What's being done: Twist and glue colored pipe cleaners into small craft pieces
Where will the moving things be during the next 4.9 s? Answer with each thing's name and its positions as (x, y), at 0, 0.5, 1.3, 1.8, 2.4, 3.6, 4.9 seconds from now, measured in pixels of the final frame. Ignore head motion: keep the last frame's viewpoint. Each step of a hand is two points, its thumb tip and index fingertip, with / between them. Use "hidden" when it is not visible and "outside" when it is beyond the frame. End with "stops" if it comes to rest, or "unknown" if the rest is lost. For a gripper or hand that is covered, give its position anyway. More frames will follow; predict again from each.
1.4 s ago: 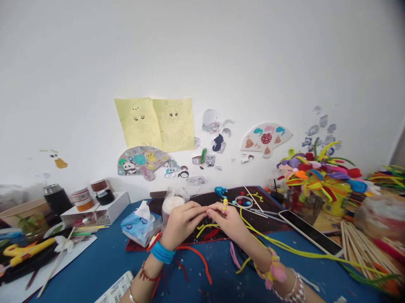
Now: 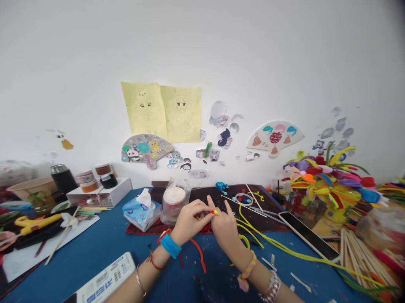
small red pipe cleaner ball: (211, 212) (211, 212) hidden hidden hidden (210, 272) (184, 277)
yellow and pink pipe cleaner ring: (216, 212) (217, 213) (228, 211) (214, 254) (215, 253) (220, 244) outside
left hand: (213, 215)/(215, 211) (211, 212)/(213, 212) (202, 236)/(206, 237) (182, 246)/(187, 249) (174, 259)/(181, 261) outside (180, 278)/(184, 269)
right hand: (215, 216)/(206, 202) (212, 215)/(207, 209) (218, 216)/(225, 225) (209, 279)/(202, 278) (211, 278)/(204, 276) (210, 264)/(209, 261) outside

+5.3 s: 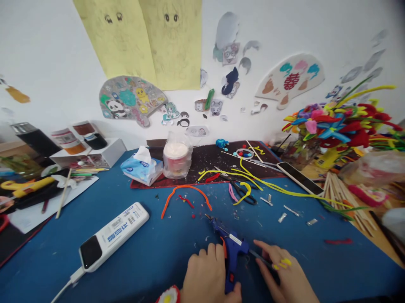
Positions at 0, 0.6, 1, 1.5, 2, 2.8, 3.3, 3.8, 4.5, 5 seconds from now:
yellow and pink pipe cleaner ring: (283, 263) (288, 299) (270, 296) (234, 261) (207, 245) (199, 220) (196, 218) (200, 226) (196, 218) (195, 215)
blue hot glue gun: (233, 245) (233, 245) (233, 245) (233, 245) (233, 245) hidden hidden (249, 244) hidden hidden
left hand: (238, 290)/(224, 260) outside/(309, 290) outside/(281, 300) (232, 277)/(231, 261) (208, 249)/(209, 246) (202, 217)/(198, 219) (198, 215)/(195, 218) (202, 223)/(198, 226) (197, 216)/(193, 220) (196, 214)/(192, 219)
right hand: (260, 259)/(254, 243) outside/(246, 280) outside (231, 274)/(213, 270) (213, 251)/(202, 263) unknown

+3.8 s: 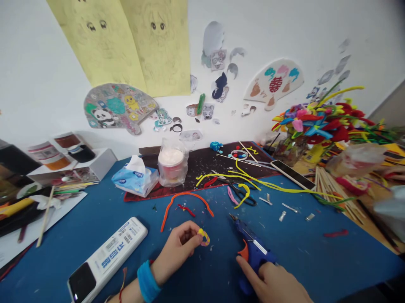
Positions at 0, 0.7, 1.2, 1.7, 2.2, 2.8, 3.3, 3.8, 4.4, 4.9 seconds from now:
yellow and pink pipe cleaner ring: (204, 237) (199, 229) (197, 226) (208, 245) (214, 256) (206, 242) (198, 231) (201, 234) (203, 231) (202, 230)
blue hot glue gun: (256, 250) hidden hidden hidden (242, 240) (254, 241) (256, 240) (241, 251) (253, 249) (254, 244)
left hand: (206, 234)/(201, 237) (200, 227)/(196, 231) (199, 225)/(195, 230) (210, 247)/(202, 249) (217, 259)/(211, 262) (206, 236)/(203, 247) (198, 225)/(197, 237) (202, 241)/(197, 243) (201, 233)/(208, 240) (203, 237)/(205, 237)

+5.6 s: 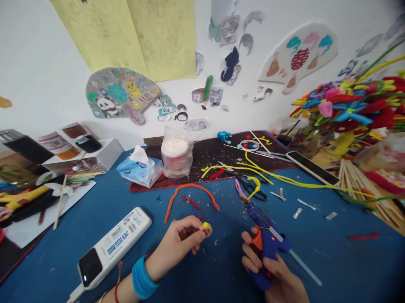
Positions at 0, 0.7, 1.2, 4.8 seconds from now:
yellow and pink pipe cleaner ring: (207, 228) (207, 229) (207, 228) (191, 217)
blue hot glue gun: (268, 238) (280, 249) (281, 248) hidden
left hand: (207, 232)/(206, 235) (207, 233)/(205, 237) (208, 233)/(206, 237) (187, 218)/(190, 225)
right hand: (265, 256)/(259, 234) (267, 256)/(272, 279) (265, 259)/(272, 278) unknown

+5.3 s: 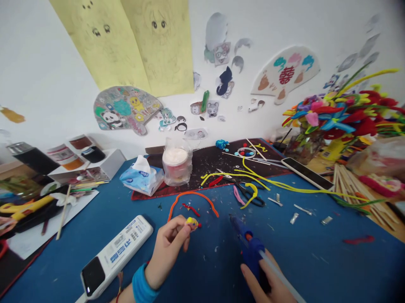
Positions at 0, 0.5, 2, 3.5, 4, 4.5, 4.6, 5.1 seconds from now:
yellow and pink pipe cleaner ring: (192, 224) (194, 225) (199, 228) (198, 233) stops
blue hot glue gun: (252, 251) (262, 242) stops
left hand: (187, 224)/(190, 230) (190, 226)/(193, 232) (196, 226)/(199, 237) (198, 232)/(198, 240) (198, 234)/(197, 245) (198, 234)/(199, 243) stops
right hand: (242, 267)/(243, 253) (245, 260)/(256, 275) (206, 222)/(206, 217) (207, 228)/(203, 226) stops

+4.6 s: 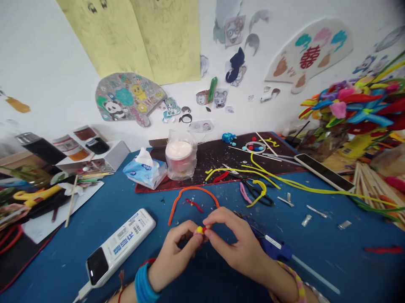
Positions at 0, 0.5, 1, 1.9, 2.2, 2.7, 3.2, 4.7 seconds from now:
small red pipe cleaner ball: (204, 230) (204, 231) (198, 223) (205, 232) (204, 235) (208, 237) (200, 236) (200, 226)
left hand: (201, 235)/(202, 242) (201, 235)/(204, 243) (195, 227)/(200, 232) (199, 241)/(204, 245) (202, 243)/(202, 249) (199, 243)/(204, 245) (192, 245)/(201, 245) (195, 240)/(198, 228)
right hand: (210, 232)/(206, 227) (210, 230)/(206, 226) (209, 232)/(206, 216) (210, 231)/(210, 226) (212, 230)/(214, 230) (216, 229)/(216, 228) (208, 237)/(206, 235) (201, 253)/(192, 256)

